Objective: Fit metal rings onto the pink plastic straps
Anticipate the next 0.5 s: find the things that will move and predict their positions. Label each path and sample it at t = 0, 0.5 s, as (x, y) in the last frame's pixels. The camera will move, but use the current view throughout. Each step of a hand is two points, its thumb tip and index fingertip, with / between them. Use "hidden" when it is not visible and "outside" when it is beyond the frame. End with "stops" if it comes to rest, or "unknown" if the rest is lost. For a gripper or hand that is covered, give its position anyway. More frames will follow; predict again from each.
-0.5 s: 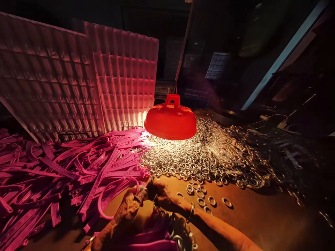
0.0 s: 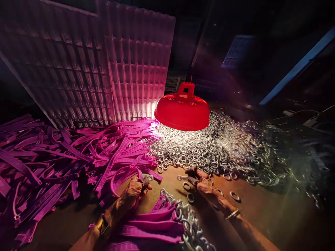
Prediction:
metal ring: (148, 178) (140, 173)
left hand: (148, 180)/(149, 185) (139, 171)/(138, 179)
right hand: (188, 178)/(186, 174) (195, 161)/(194, 161)

